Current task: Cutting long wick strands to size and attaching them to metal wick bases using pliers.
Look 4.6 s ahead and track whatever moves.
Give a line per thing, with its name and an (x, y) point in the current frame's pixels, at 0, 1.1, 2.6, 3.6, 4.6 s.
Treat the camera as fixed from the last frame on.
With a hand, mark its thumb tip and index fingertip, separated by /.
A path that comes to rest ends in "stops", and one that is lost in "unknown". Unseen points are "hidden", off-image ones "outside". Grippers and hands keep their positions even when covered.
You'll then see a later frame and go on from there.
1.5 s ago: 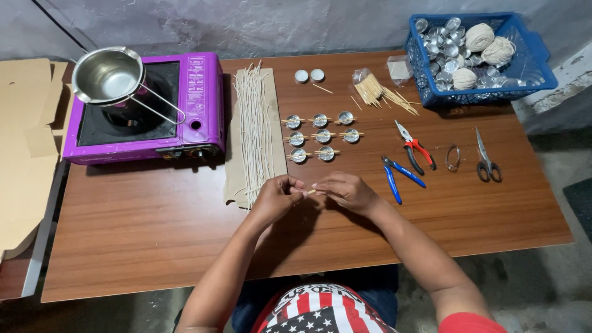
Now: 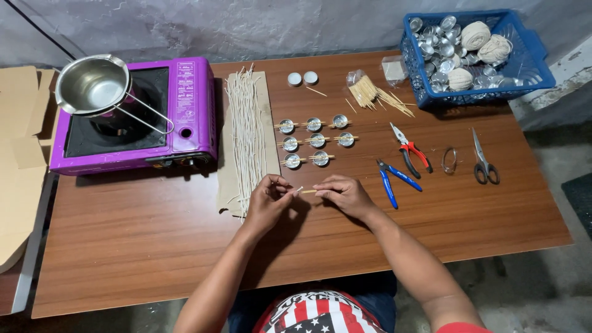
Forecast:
left hand: (295, 194)/(287, 185) (300, 196)/(286, 192) (298, 197)/(284, 195) (299, 197)/(299, 193) (304, 205)/(304, 203)

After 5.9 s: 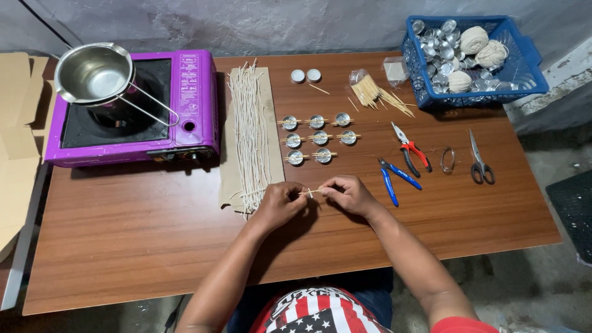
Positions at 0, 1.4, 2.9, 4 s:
wooden toothpick wick holder: (312, 191) (313, 187) (321, 201) (316, 195)

